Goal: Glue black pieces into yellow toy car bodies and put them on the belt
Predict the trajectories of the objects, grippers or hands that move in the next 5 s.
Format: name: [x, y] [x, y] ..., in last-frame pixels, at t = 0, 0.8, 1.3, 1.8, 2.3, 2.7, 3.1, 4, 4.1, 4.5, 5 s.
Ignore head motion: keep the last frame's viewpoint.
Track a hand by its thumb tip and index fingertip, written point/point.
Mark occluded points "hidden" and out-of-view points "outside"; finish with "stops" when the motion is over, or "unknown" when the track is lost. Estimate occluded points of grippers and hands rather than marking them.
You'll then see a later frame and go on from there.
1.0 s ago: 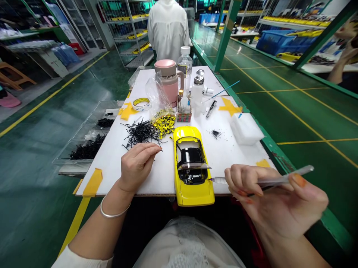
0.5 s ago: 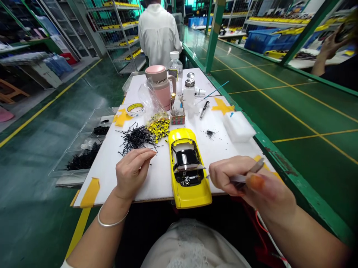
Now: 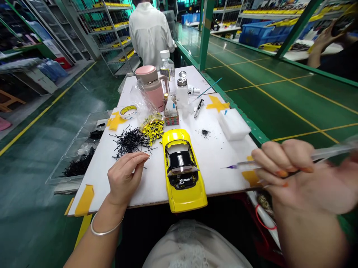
clear glue syringe: [294, 158] [241, 168] [228, 190] [238, 170] [244, 157] [242, 157] [267, 149] [272, 114] stops
metal tweezers: [302, 165] [250, 168] [236, 186] [250, 168] [259, 157] [257, 157] [274, 155] [299, 188] [304, 195] [220, 218] [216, 190]
thin black plastic rod: [148, 156] [148, 157] [147, 157] [148, 156] [148, 156] [148, 157] [147, 156] [159, 186] [177, 199] [183, 209] [188, 186]
left hand: [144, 159]/[150, 158] [143, 159]/[149, 158] [143, 159]/[149, 158] [144, 160]/[149, 158] [144, 159]/[149, 158] [145, 159]/[149, 157] [144, 160]/[148, 158] [150, 188]/[148, 175] [167, 202]/[167, 188] [177, 211]/[183, 195] [159, 186]/[151, 168]
right hand: outside/[310, 170] [263, 148]/[253, 180] [233, 189]/[234, 209] unknown

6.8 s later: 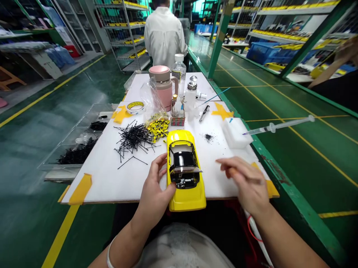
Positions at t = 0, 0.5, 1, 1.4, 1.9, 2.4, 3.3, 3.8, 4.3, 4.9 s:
metal tweezers: [246, 177] [271, 157] [235, 142] [232, 144] [233, 142] [232, 142] [232, 142] [232, 142] [232, 142] [240, 196]
left hand: [174, 179]/[166, 155] [177, 171]/[168, 153] [175, 174]/[166, 156] stops
right hand: [230, 169]/[215, 164] [241, 157]/[240, 155] [219, 141]/[217, 142] [217, 142]/[214, 142] [216, 141]/[215, 141] [215, 140]/[214, 140] [216, 140]/[214, 140] [216, 140]/[214, 140] [216, 141]/[214, 140] [218, 175]/[207, 171]

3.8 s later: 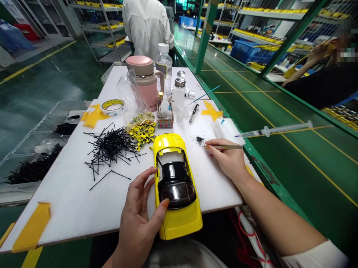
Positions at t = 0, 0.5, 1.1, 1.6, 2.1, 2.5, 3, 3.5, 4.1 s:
metal tweezers: [225, 147] [225, 147] [239, 213] [237, 223] [235, 225] [244, 211] [216, 202] [207, 201] [214, 202]
right hand: [208, 145]/[206, 144] [208, 145]/[205, 144] [213, 188]/[201, 184] [210, 197]/[197, 191] [207, 196]/[195, 193] [214, 190]/[205, 188] [208, 192]/[192, 174] [207, 193]/[194, 177] [208, 191]/[193, 179]

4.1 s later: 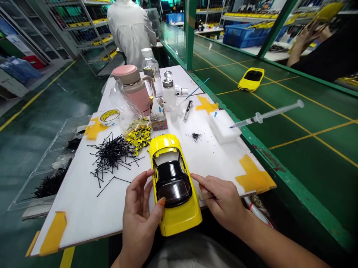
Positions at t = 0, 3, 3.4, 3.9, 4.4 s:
yellow toy car body: [251, 79] [263, 82] [283, 103] [258, 128] [182, 207]
right hand: [205, 186]/[190, 176] [254, 90]/[259, 87] [276, 108]/[282, 106] unknown

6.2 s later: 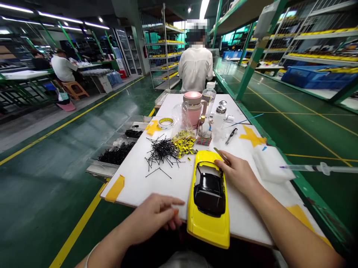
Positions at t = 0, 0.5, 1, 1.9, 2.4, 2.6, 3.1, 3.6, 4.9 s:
clear glue syringe: [326, 169] [326, 169] [321, 155] [333, 198] [334, 241] [295, 246] [267, 245] [264, 242] [302, 246]
metal tweezers: [222, 156] [339, 186] [341, 165] [351, 197] outside [337, 252] [279, 254] [273, 251] [321, 255]
thin black plastic rod: hidden hidden hidden hidden hidden [200, 154] [197, 166] [198, 168] [194, 158]
left hand: [180, 207]/[187, 201] [177, 160]/[180, 165] [203, 195]/[209, 188] [208, 202]/[215, 189] [210, 209]/[219, 186] [197, 160]/[202, 157] [194, 162]/[195, 160] stops
right hand: [216, 159]/[216, 152] [309, 175]/[299, 178] [313, 156]/[306, 155] outside/[334, 210] outside outside [314, 266]/[260, 260] [299, 256]/[257, 259] outside

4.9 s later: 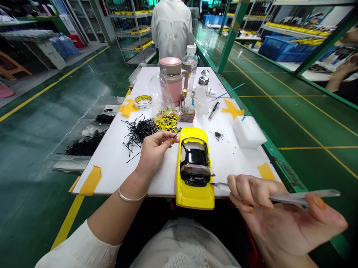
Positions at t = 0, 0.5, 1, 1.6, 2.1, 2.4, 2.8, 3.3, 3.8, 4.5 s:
clear glue syringe: [277, 196] [271, 170] [269, 169] [267, 168] [313, 173] outside [294, 119] [289, 121] stops
metal tweezers: [291, 199] hidden hidden [284, 168] [340, 184] [353, 134] [299, 123] [251, 236] [230, 203] [220, 199]
thin black plastic rod: [176, 135] [175, 135] [175, 135] [176, 136] [175, 136] [175, 135] [166, 138] [203, 210] [202, 184] [197, 185]
left hand: [178, 139]/[177, 137] [176, 139]/[175, 137] [176, 138]/[174, 136] [177, 138]/[175, 136] [177, 138]/[174, 136] [175, 138]/[173, 135] [170, 134]/[166, 128] [193, 210]/[206, 199] [172, 178]/[167, 164] [181, 173]/[172, 153]
right hand: [327, 198]/[274, 212] [335, 144]/[297, 175] unknown

